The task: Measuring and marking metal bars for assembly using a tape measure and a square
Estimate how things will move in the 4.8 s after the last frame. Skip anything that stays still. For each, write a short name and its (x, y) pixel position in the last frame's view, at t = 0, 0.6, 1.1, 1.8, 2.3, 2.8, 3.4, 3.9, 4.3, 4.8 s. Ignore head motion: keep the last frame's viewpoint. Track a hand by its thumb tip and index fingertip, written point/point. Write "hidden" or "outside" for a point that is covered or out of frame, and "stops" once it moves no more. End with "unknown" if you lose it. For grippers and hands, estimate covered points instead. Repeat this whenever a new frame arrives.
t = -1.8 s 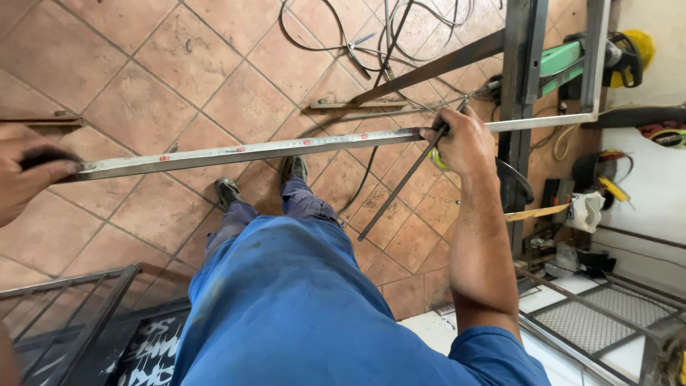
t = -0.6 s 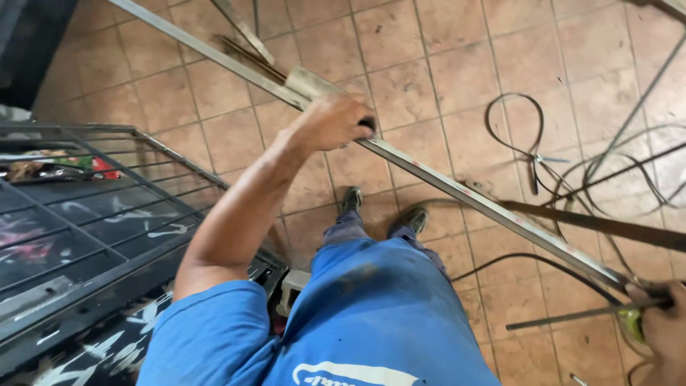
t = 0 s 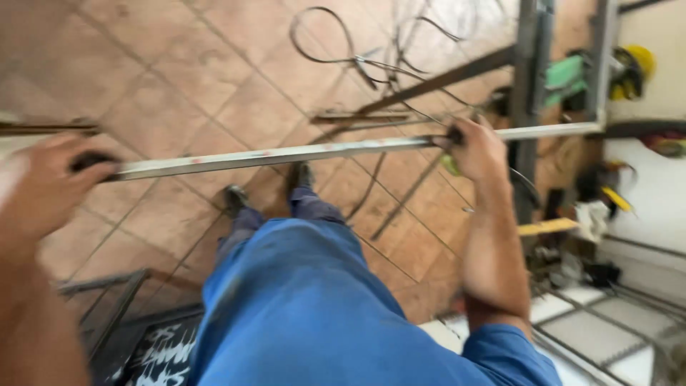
yellow tape measure: (450, 164) (454, 166) (453, 164) (454, 165) (459, 160) (480, 182) (473, 234) (546, 262) (529, 243) (533, 227)
long pointed metal scriber rod: (416, 184) (417, 181) (418, 180) (416, 176) (415, 167) (440, 203) (453, 259) (515, 264) (502, 234) (611, 246)
try square with yellow blade: (544, 226) (544, 226) (544, 226) (544, 226) (544, 226) (544, 226) (544, 226) (544, 226) (531, 203) (444, 127)
left hand: (116, 164)/(122, 161) (109, 163)/(110, 157) (107, 164)/(111, 159) (112, 154)/(111, 144) (358, 200)/(343, 189) (359, 167)/(364, 161) (467, 200)/(463, 194) (529, 249)/(500, 209) (496, 234)/(481, 220) (427, 190)/(435, 168)
right hand: (432, 139)/(448, 136) (435, 141)/(450, 140) (433, 140)/(450, 139) (433, 145)/(446, 138) (437, 139)/(445, 131) (462, 168)/(452, 149) (451, 210)/(454, 200) (536, 232)/(552, 232) (523, 208)/(532, 211) (591, 196)/(574, 180)

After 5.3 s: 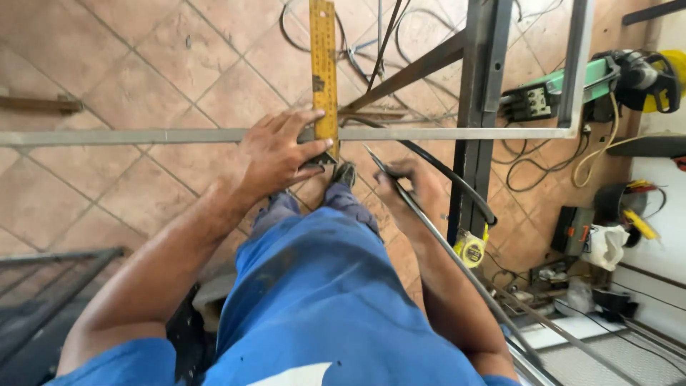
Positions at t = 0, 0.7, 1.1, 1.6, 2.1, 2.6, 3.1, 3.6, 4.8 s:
long pointed metal scriber rod: (456, 257) (440, 233) (467, 236) (437, 240) (434, 242) (420, 243) (415, 251) (407, 246) (547, 334)
try square with yellow blade: (324, 77) (324, 78) (324, 76) (323, 78) (319, 79) (323, 77) (324, 80) (323, 79) (476, 194)
left hand: (319, 171)/(326, 145) (315, 169)/(325, 145) (316, 167)/(326, 145) (313, 166)/(325, 145) (321, 165)/(324, 145) (317, 168)/(323, 145) (316, 169)/(325, 145) (316, 167)/(325, 144) (419, 192)/(417, 174)
right hand: (379, 176)/(389, 170) (362, 162)/(368, 161) (363, 153)/(372, 160) (358, 155)/(369, 157) (361, 170)/(357, 162) (350, 161)/(356, 171) (350, 174)/(357, 182) (345, 168)/(354, 175) (547, 250)/(540, 249)

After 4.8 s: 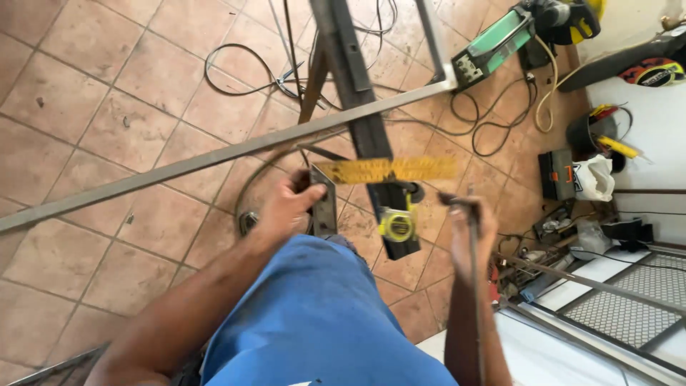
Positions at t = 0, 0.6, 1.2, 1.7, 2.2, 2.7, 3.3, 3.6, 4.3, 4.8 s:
yellow tape measure: (397, 225) (397, 225) (411, 235) (427, 227) (319, 239) (301, 233) (224, 171) (189, 196) (187, 189) (160, 192)
long pointed metal scriber rod: (476, 284) (472, 270) (548, 255) (518, 263) (407, 269) (411, 263) (469, 121) (481, 107) (477, 107) (457, 115)
try square with yellow blade: (381, 170) (411, 188) (409, 195) stops
left hand: (323, 187)/(318, 171) (373, 201)/(366, 195) (401, 248)/(419, 217) (429, 278)/(410, 180) (321, 255)/(320, 205) (314, 208)/(322, 198) (227, 135)/(218, 142) (179, 154)/(172, 157) (175, 157)/(172, 162) (168, 158)/(171, 164)
right hand: (447, 201)/(449, 202) (439, 206)/(442, 211) (508, 204)/(488, 216) (427, 224)/(434, 204) (327, 228)/(331, 214) (332, 190)/(333, 182) (473, 54)/(471, 52) (459, 66)/(459, 71) (456, 67)/(461, 71) (454, 69)/(462, 76)

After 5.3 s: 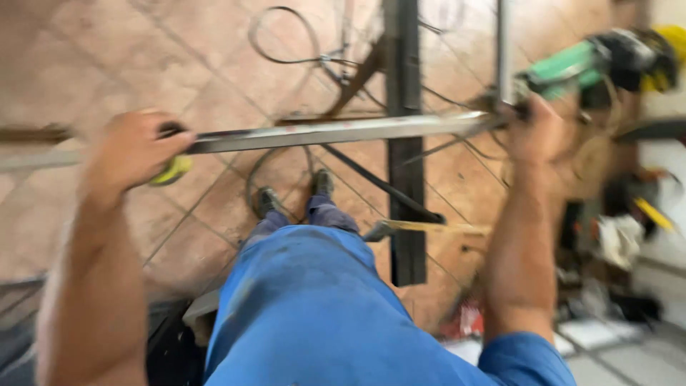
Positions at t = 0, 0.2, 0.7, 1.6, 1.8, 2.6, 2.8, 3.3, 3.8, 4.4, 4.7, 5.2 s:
yellow tape measure: (171, 169) (168, 168) (163, 186) (347, 203) (426, 183) (413, 183) stops
long pointed metal scriber rod: (466, 137) (477, 134) (495, 199) outside (506, 373) (461, 155) (444, 153) (450, 138) (434, 136) (435, 133) (434, 135) (344, 158)
left hand: (194, 134)/(191, 138) (191, 134)/(195, 138) (181, 151)/(189, 156) (348, 208)/(362, 162) (430, 191)/(434, 168) (303, 204)/(304, 191) (296, 201)/(296, 191) (294, 187)/(294, 181) (292, 181)/(293, 176) (294, 184)/(294, 180) (296, 186)/(297, 181) (237, 199)/(241, 193)
right hand: (502, 105)/(521, 117) (513, 102)/(527, 120) (520, 138)/(519, 154) (494, 306)/(455, 277) (487, 305)/(461, 271) (345, 150)/(348, 137) (337, 150)/(339, 138) (334, 137)/(337, 132) (330, 143)/(335, 140) (331, 140)/(337, 137) (329, 140)/(335, 139) (263, 194)/(258, 187)

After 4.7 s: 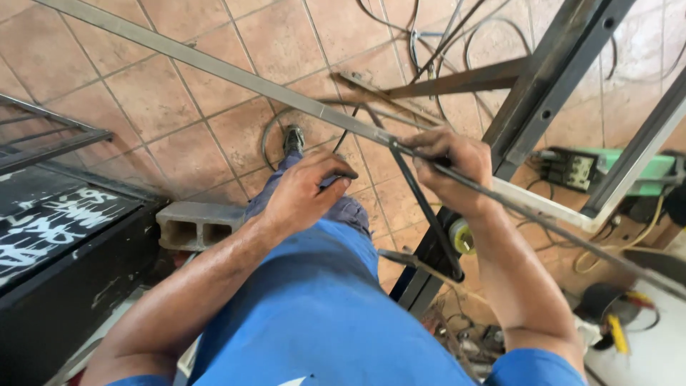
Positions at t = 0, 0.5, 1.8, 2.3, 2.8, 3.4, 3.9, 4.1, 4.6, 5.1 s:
long pointed metal scriber rod: (534, 218) (444, 212) (260, 141) (249, 126) (245, 126) (261, 117) (99, 68) outside outside outside
left hand: (348, 182)/(352, 176) (290, 176)/(296, 171) (96, 75)/(107, 90) (111, 75)/(121, 87) (113, 73)/(124, 84) (93, 68)/(110, 81) outside/(11, 58) outside outside outside
right hand: (412, 156)/(419, 159) (324, 191)/(322, 179) (151, 72)/(164, 68) (136, 54)/(147, 54) (135, 49)/(144, 51) (135, 54)/(150, 53) outside outside outside outside

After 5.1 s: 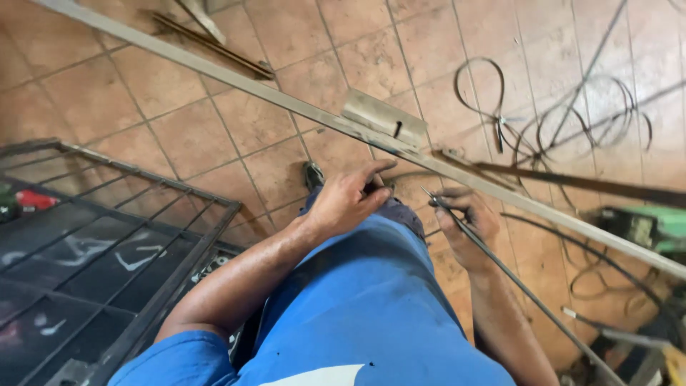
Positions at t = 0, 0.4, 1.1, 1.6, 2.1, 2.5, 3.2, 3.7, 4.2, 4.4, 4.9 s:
long pointed metal scriber rod: (522, 289) (497, 245) (413, 156) (214, 191) (190, 252) (276, 259) (407, 310) (435, 239) (542, 331) (571, 360) (619, 371)
left hand: (391, 193)/(396, 162) (383, 184)/(388, 166) (263, 131)/(261, 111) (68, 69)/outside (95, 75)/(68, 9) (144, 108)/(134, 36) (331, 203)/(348, 182) (429, 286)/(434, 284) (531, 372)/(527, 366) outside (653, 374)/(648, 367)
right hand: (433, 205)/(439, 204) (423, 189)/(429, 186) (316, 125)/(321, 116) (160, 115)/(171, 107) (163, 141)/(177, 143) (259, 155)/(268, 141) (360, 203)/(360, 202) (402, 278)/(405, 281) (494, 371)/(489, 375) outside outside

